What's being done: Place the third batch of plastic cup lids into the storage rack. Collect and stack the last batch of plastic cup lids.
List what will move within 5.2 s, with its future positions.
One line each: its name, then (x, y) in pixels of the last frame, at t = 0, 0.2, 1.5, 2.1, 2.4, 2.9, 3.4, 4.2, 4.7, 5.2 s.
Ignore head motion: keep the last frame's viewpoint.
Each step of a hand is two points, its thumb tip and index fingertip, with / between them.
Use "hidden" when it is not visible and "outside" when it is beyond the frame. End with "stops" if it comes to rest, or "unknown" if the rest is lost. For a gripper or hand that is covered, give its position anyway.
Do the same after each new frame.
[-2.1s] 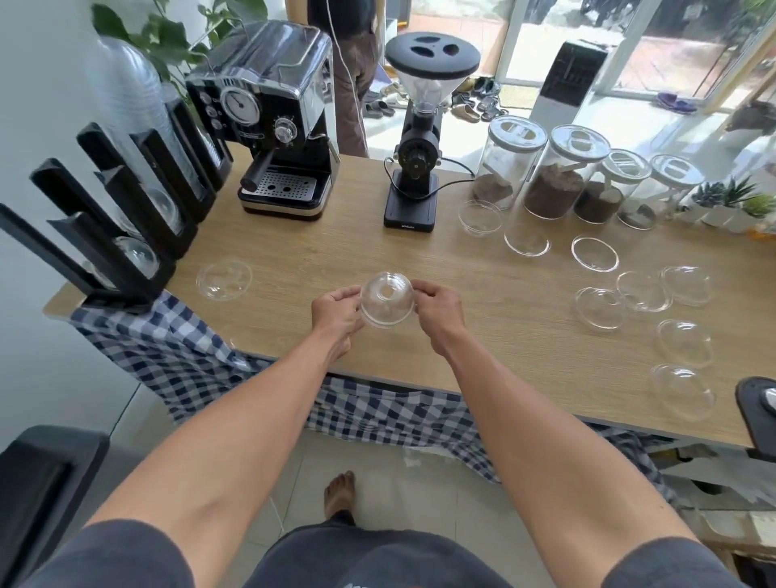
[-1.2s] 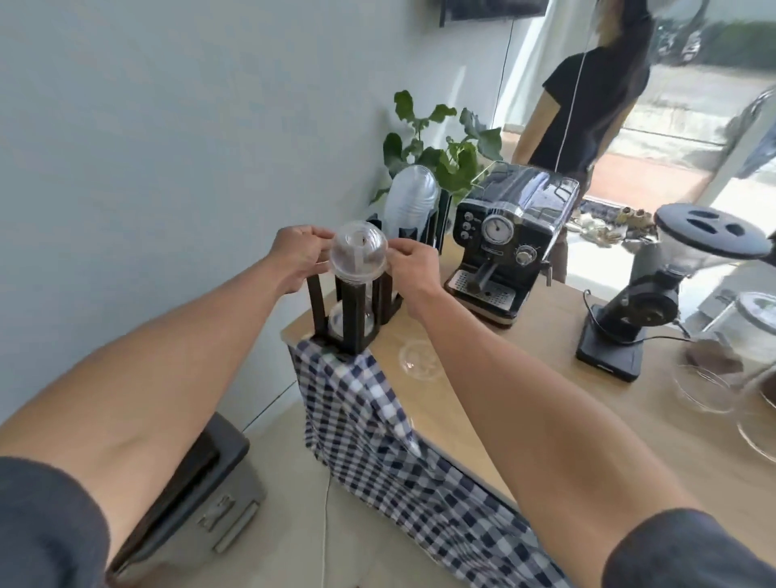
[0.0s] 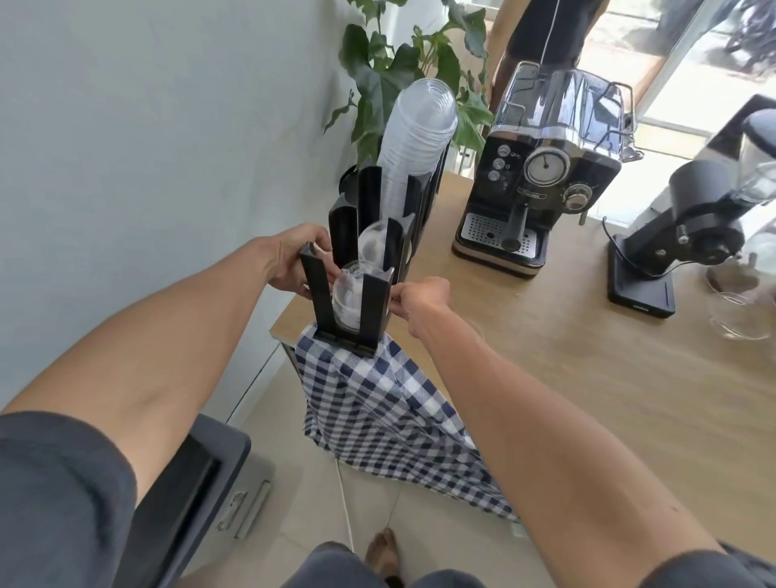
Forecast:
clear plastic dome lid: hidden hidden (456, 338) (633, 374) outside outside outside outside outside hidden
clear plastic dome lid: (740, 316) (740, 316) (740, 316) (740, 316) (740, 316) (740, 316) (740, 316) (743, 313) outside outside
left hand: (329, 253)/(338, 282) (324, 243)/(325, 271) (431, 339)/(434, 331) (612, 358)/(622, 354) outside outside outside (759, 349)/(757, 291) outside/(771, 302) outside
right hand: (391, 298)/(394, 291) (396, 293)/(399, 294) (489, 351)/(487, 335) (693, 384)/(681, 370) outside outside outside outside outside outside

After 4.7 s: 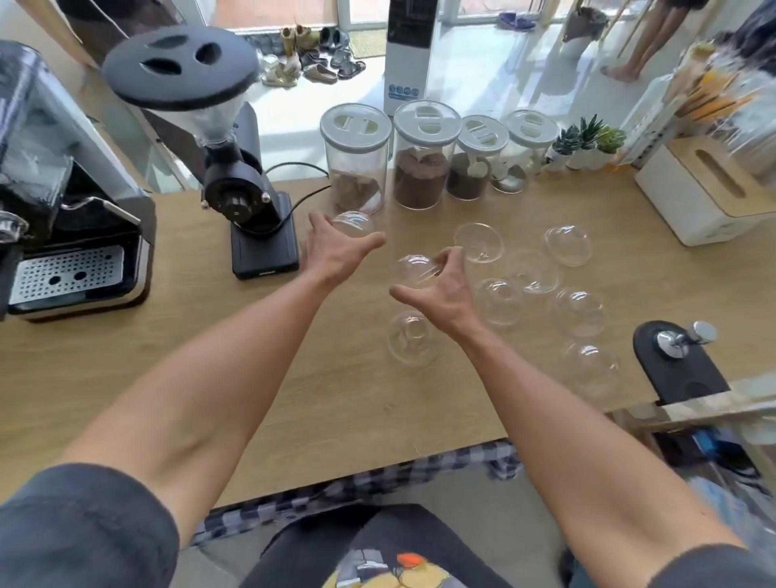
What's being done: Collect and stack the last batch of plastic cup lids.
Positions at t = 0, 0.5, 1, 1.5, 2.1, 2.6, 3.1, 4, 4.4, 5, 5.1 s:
clear plastic dome lid: (352, 228) (375, 266) (408, 317) (420, 333) (417, 338) (417, 338) hidden hidden hidden hidden hidden
clear plastic dome lid: (417, 273) (416, 328) (420, 346) hidden hidden hidden hidden hidden hidden hidden hidden
clear plastic dome lid: (479, 242) (479, 242) (479, 242) (479, 242) (482, 242) (450, 226) (407, 239) (422, 336) (420, 340) stops
clear plastic dome lid: (498, 301) (498, 301) (498, 301) (494, 301) (491, 300) (469, 297) (410, 329) hidden hidden hidden hidden
left hand: (388, 234)/(332, 222) (406, 274)/(358, 263) (436, 346)/(390, 305) (455, 338)/(406, 297) (496, 266)/(478, 206) (474, 251)/(453, 207) (439, 246)/(386, 238) (452, 364)/(408, 315) (422, 348)/(384, 323) (398, 357)/(395, 345) (396, 357)/(394, 344)
right hand: (392, 290)/(436, 262) (396, 351)/(436, 310) (431, 359)/(454, 314) (495, 317)/(522, 300) (473, 299)/(521, 295) (457, 297)/(497, 286) (405, 353)/(432, 305) (475, 331)/(476, 309) (450, 331)/(449, 315) (437, 344)/(438, 328) (436, 344)/(439, 329)

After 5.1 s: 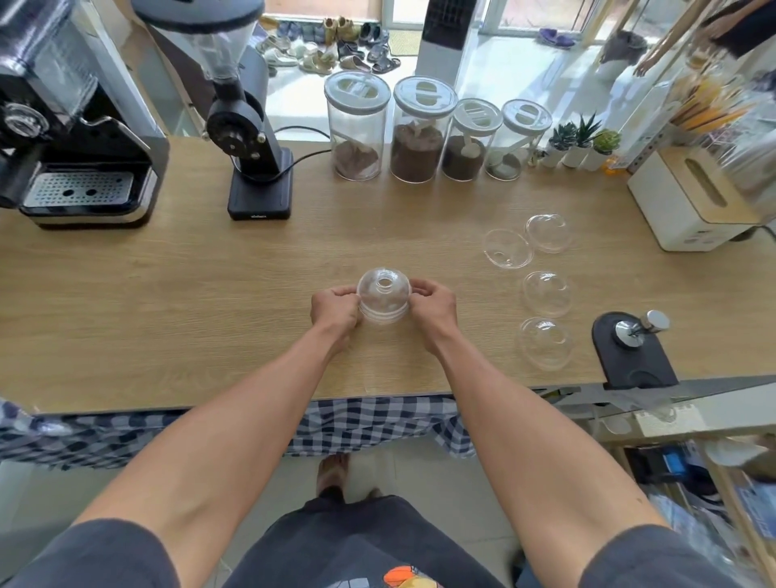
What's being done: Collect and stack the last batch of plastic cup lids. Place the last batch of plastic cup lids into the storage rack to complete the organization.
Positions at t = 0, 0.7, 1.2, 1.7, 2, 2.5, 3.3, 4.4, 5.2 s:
clear plastic dome lid: (383, 293) (298, 248) outside outside outside outside outside hidden hidden
left hand: (362, 306)/(363, 295) (277, 260)/(275, 253) outside outside outside outside outside (323, 226)/(323, 221) (531, 295)/(527, 285)
right hand: (400, 297)/(406, 286) (330, 256)/(325, 241) outside outside outside outside outside (390, 229)/(385, 227) (575, 284)/(584, 277)

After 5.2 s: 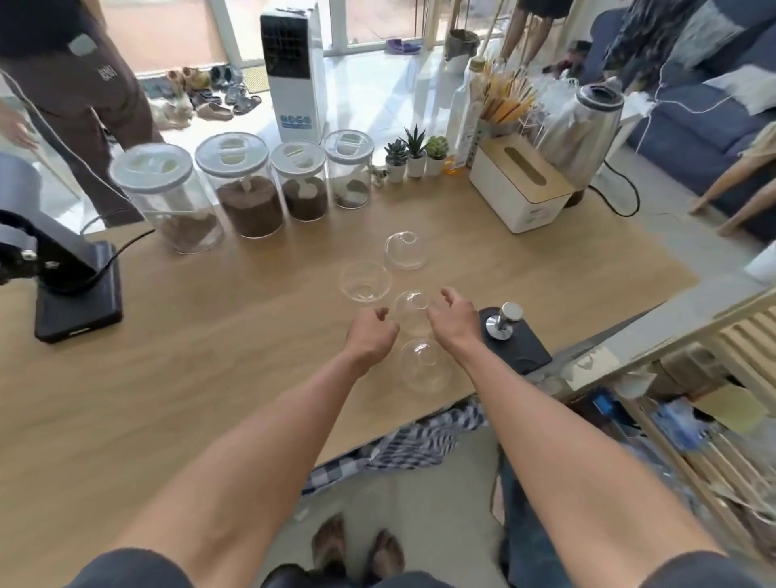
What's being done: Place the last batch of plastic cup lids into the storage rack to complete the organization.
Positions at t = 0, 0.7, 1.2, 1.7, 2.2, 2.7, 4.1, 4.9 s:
clear plastic dome lid: (365, 281) (365, 281) (365, 281) (365, 281) (365, 280) (348, 277) (285, 333) (288, 337)
clear plastic dome lid: (413, 312) (400, 266) (281, 316) (286, 328) (286, 328) (286, 328) hidden hidden
left hand: (394, 324)/(392, 312) (384, 276)/(378, 260) (261, 327)/(268, 308) (267, 305)/(273, 300) (357, 282)/(337, 276) (336, 277)/(329, 277) (307, 353)/(286, 306) (423, 388)/(398, 341)
right hand: (429, 301)/(440, 289) (410, 273)/(421, 251) (298, 333)/(303, 301) (338, 301)/(335, 293) (404, 242)/(426, 226) (385, 261)/(407, 231) (381, 319)/(387, 287) (424, 380)/(441, 340)

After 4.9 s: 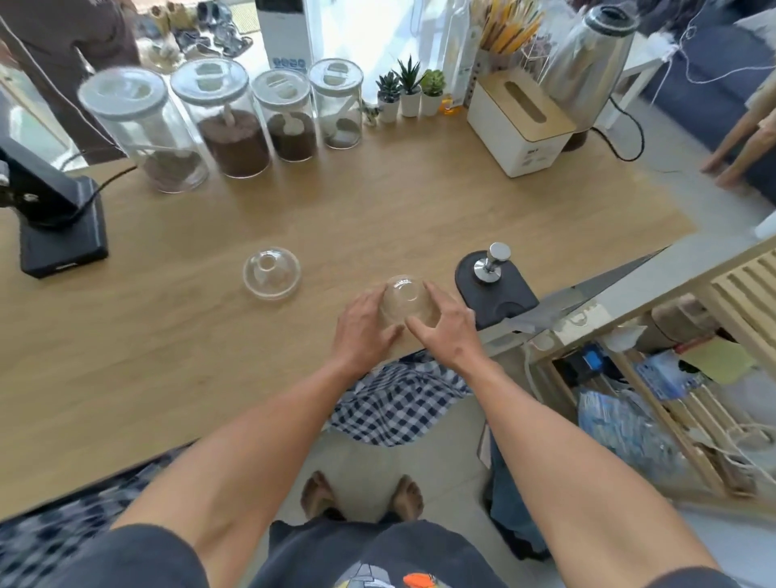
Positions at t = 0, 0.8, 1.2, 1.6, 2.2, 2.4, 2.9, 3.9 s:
clear plastic dome lid: (406, 303) (262, 259) (270, 274) (274, 274) (244, 271) (203, 281) outside outside
left hand: (407, 325)/(384, 280) (255, 274)/(232, 240) (255, 292)/(247, 261) (246, 289)/(250, 273) (219, 282)/(211, 272) (182, 292)/(178, 283) outside outside
right hand: (408, 317)/(426, 280) (264, 267)/(271, 232) (270, 281)/(279, 249) (287, 264)/(279, 252) (251, 265)/(254, 256) (215, 276)/(204, 267) outside outside

